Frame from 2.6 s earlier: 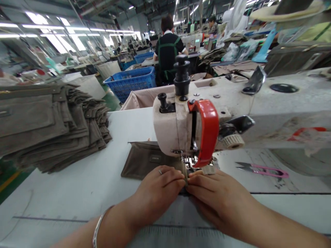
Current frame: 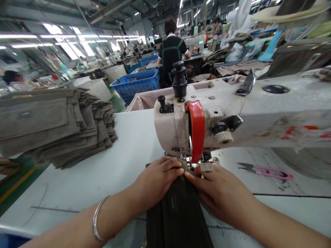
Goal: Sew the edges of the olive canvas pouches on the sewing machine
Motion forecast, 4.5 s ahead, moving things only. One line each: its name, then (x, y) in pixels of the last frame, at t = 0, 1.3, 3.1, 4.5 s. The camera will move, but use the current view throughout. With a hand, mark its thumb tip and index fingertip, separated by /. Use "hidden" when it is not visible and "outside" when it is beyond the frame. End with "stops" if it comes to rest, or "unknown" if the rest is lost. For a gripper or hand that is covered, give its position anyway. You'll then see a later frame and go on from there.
olive canvas pouch: (176, 207) (165, 207) (170, 210) (169, 191)
right hand: (200, 185)/(185, 175) (183, 206)/(185, 194) outside unknown

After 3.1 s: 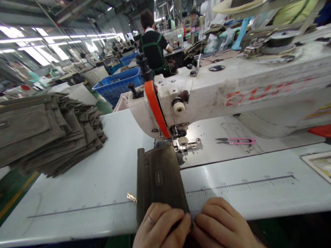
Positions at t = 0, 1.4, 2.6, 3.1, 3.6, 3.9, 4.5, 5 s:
olive canvas pouch: (161, 186) (160, 172) (154, 144) (149, 134) (146, 132) (144, 133) (148, 172) (148, 169)
left hand: (183, 220)/(191, 219) (180, 186)/(183, 170) (170, 165)/(175, 162) (169, 152)/(173, 149) unknown

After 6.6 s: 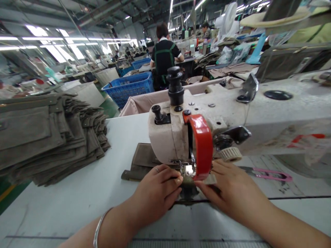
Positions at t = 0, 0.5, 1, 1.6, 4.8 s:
olive canvas pouch: (16, 130) (16, 130) (16, 130) (16, 130) outside
left hand: (181, 188)/(186, 182) (181, 185)/(187, 183) (182, 180)/(187, 181) (181, 172)/(187, 174) (110, 213)/(118, 191)
right hand: (201, 180)/(202, 182) (196, 188)/(188, 187) (197, 184)/(189, 183) (196, 176)/(191, 178) unknown

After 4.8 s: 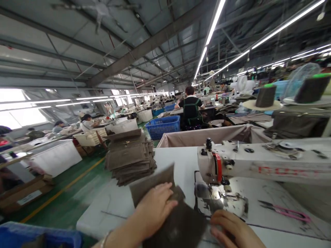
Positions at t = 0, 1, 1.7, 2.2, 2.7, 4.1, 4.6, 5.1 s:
olive canvas pouch: (168, 210) outside outside (181, 245) (188, 198) (189, 203) stops
left hand: (172, 201)/(172, 192) outside/(204, 247) (201, 243)/(199, 247) (201, 204)/(199, 209) (207, 175)/(204, 173) (206, 200)/(215, 196) (214, 226)/(215, 199) (211, 222)/(218, 210)

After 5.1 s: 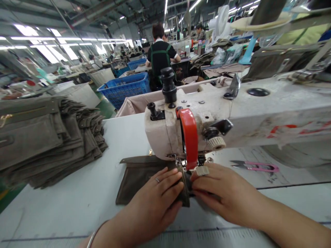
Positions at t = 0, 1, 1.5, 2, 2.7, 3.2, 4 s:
olive canvas pouch: (153, 182) (151, 171) (153, 169) (150, 161) (148, 152) (145, 195) (158, 215)
left hand: (178, 204)/(186, 187) (180, 189)/(188, 180) (178, 190)/(186, 187) (176, 182)/(183, 180) (175, 164)/(179, 164) (175, 171)/(181, 170) (146, 196)/(137, 175)
right hand: (197, 189)/(193, 193) (192, 203)/(184, 202) (197, 195)/(192, 201) (196, 187)/(183, 181) (194, 184)/(182, 177) (195, 185)/(184, 180) (184, 205)/(182, 192)

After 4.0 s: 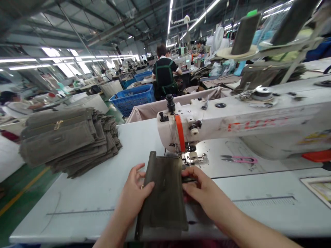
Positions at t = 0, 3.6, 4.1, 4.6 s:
olive canvas pouch: (164, 193) (166, 159) (162, 147) (161, 144)
left hand: (155, 180)/(148, 167) (182, 177)/(184, 179) (179, 163)/(183, 162) (177, 160)/(183, 159)
right hand: (183, 184)/(182, 176) (190, 179)/(181, 175) (189, 165)/(181, 162) (189, 167)/(183, 165)

